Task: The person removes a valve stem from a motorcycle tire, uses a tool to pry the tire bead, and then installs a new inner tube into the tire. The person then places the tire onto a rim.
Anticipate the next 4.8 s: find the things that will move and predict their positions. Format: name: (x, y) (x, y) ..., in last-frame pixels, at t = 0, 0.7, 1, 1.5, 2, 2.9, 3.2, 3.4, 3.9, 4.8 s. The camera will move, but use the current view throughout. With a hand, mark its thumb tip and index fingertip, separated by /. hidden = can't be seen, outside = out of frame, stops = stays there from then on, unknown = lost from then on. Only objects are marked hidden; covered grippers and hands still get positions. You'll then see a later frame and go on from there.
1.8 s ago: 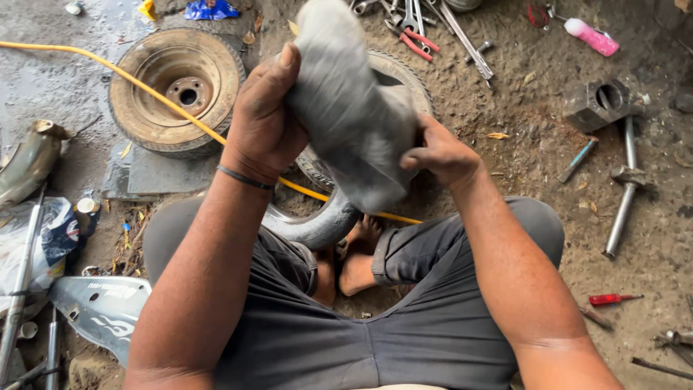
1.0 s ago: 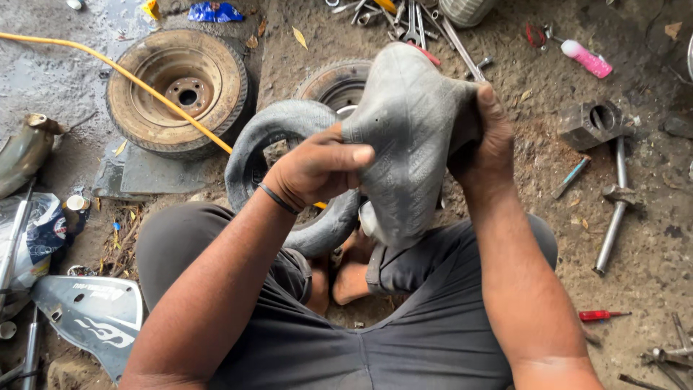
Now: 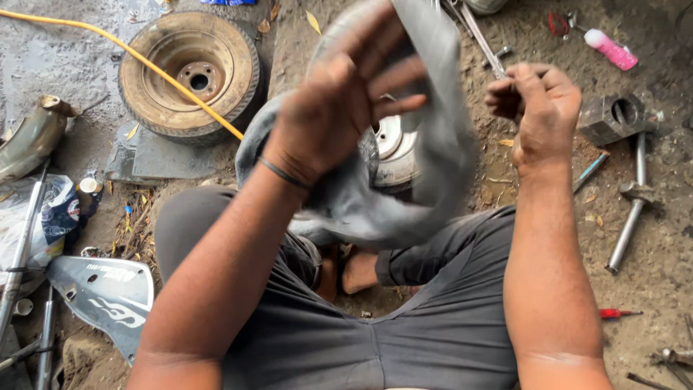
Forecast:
grey slit rubber tube liner: (395, 125) (307, 136) (315, 102) (297, 90) (336, 85) (396, 91) (452, 118) (486, 123) (473, 140) (397, 130)
black inner tube with blue stripe: (303, 168) (303, 168) (303, 168) (303, 168) (303, 168) (303, 168) (303, 168) (310, 163) (306, 163) (400, 123)
left hand: (333, 71)/(383, 12) (371, 94)/(373, 106) (285, 36)/(320, 35) (263, 35)/(281, 17) (267, 57)/(286, 21) (414, 169)/(443, 104) (401, 169)/(397, 165) (351, 166)/(343, 161) (352, 178)/(338, 163) (394, 178)/(415, 172)
right hand: (526, 68)/(516, 73) (367, 163)/(364, 129) (419, 119)/(432, 78) (411, 152)/(420, 71) (390, 145)/(398, 115) (438, 127)/(450, 103) (637, 90)/(607, 96) (652, 91)/(624, 89) (500, 89)/(502, 67) (610, 94)/(607, 84)

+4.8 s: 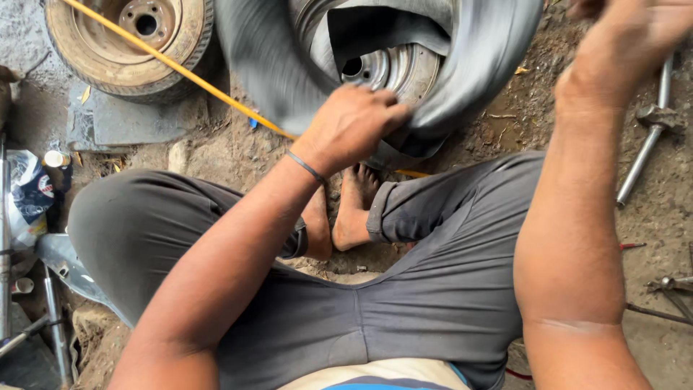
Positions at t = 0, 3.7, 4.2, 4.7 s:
grey slit rubber tube liner: (379, 60) (384, 95) (350, 87) (321, 130)
black inner tube with blue stripe: (379, 49) outside (592, 5) (356, 62)
left hand: (379, 120)/(404, 110) (399, 29)/(399, 28) (277, 58)/(289, 32) (280, 91)/(278, 50)
right hand: outside outside outside (312, 75)/(333, 58)

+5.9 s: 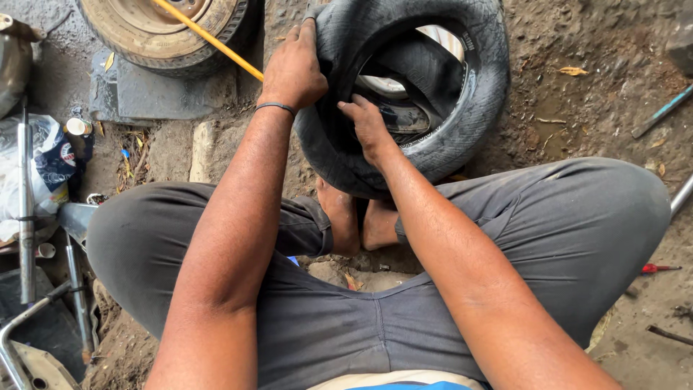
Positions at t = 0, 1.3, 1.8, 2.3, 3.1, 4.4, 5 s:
grey slit rubber tube liner: (379, 97) (354, 123) (360, 114) (365, 106) (351, 113) (357, 118) (356, 124)
black inner tube with blue stripe: (403, 92) (391, 82) (376, 82) (488, 48) (400, 106) (396, 109) (387, 122)
left hand: (314, 67)/(309, 2) (333, 15)/outside unknown
right hand: (332, 92)/(324, 88) (390, 100)/(396, 81) (371, 128)/(359, 104) (460, 12)/(486, 11) (321, 128)/(335, 108) (313, 173)/(326, 148) (329, 141)/(344, 129)

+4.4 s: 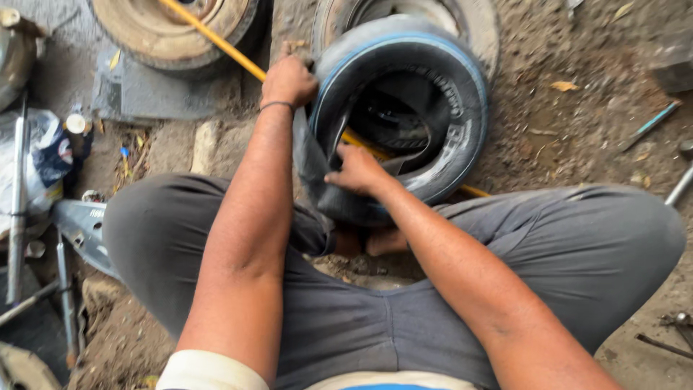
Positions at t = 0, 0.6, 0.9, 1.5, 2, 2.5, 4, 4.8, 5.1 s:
grey slit rubber tube liner: (363, 125) (360, 130) (379, 128) (402, 112) (363, 111) (384, 116) (384, 115) (406, 106) (405, 103)
black inner tube with blue stripe: (401, 117) (391, 129) (393, 132) (377, 148) (366, 142) (383, 144) (382, 138) (405, 138) (427, 131)
left hand: (314, 69)/(310, 51) (327, 52)/(334, 52) (330, 56)/(345, 47) (384, 56)/(384, 41) (393, 40)/(393, 40) (380, 39)/(381, 36) (355, 36)/(344, 13) (382, 45)/(376, 48) (389, 59)/(375, 17)
right hand: (318, 176)/(330, 152) (334, 146)/(349, 134) (426, 45)/(448, 25) (366, 141)/(387, 118) (402, 74)/(428, 42) (455, 104)/(473, 90) (360, 131)/(365, 79) (349, 79)/(349, 84) (473, 46)/(446, 22)

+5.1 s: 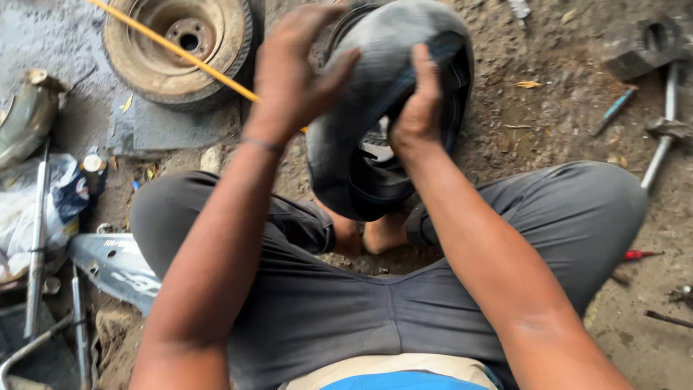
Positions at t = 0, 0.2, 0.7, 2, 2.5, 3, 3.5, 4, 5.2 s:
grey slit rubber tube liner: (379, 97) (413, 90) (347, 121) (365, 117) (377, 118) (382, 118) (388, 102) (403, 96) (399, 83)
black inner tube with blue stripe: (401, 119) (421, 120) (386, 124) (390, 95) (391, 134) (392, 135) (396, 126) (404, 128) (394, 124)
left hand: (357, 57)/(342, 27) (364, 101)/(373, 84) (300, 58)/(350, 61) (337, 34)/(343, 36) (384, 63)/(380, 40) (383, 65)/(379, 35) (373, 48)/(376, 19) (383, 119)/(380, 77) (365, 128)/(369, 108)
right hand: (425, 41)/(402, 28) (520, 38)/(465, 7) (391, 115)/(363, 123) (387, 99)/(364, 95) (389, 106)/(373, 97) (393, 97)/(380, 82) (400, 90)/(386, 76) (423, 76)/(404, 65) (446, 42)/(416, 34)

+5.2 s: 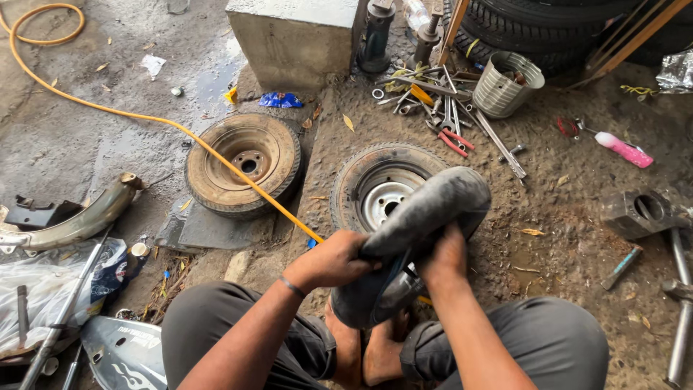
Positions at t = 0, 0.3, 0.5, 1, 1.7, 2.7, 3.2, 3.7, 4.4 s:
grey slit rubber tube liner: (412, 233) (407, 228) (382, 220) (421, 237) (399, 276) (350, 236) (328, 255) (304, 255) (313, 242)
black inner tube with blue stripe: (406, 265) (407, 254) (407, 237) (443, 242) hidden (372, 230) (363, 250) (344, 261) (337, 231)
left hand: (380, 268)/(384, 251) (375, 240)/(376, 235) (368, 212)/(365, 215) (386, 221)/(410, 237) (384, 229)/(406, 233) (292, 175)/(364, 174) (286, 191)/(347, 190) (291, 204)/(342, 211) (246, 165)/(288, 165)
right hand: (451, 206)/(428, 196) (427, 217)/(409, 213) (369, 245)/(368, 241) (455, 212)/(430, 205) (445, 218)/(409, 218) (386, 262)/(366, 265) (327, 302)/(309, 305) (319, 348)/(302, 342) (357, 267)/(337, 264)

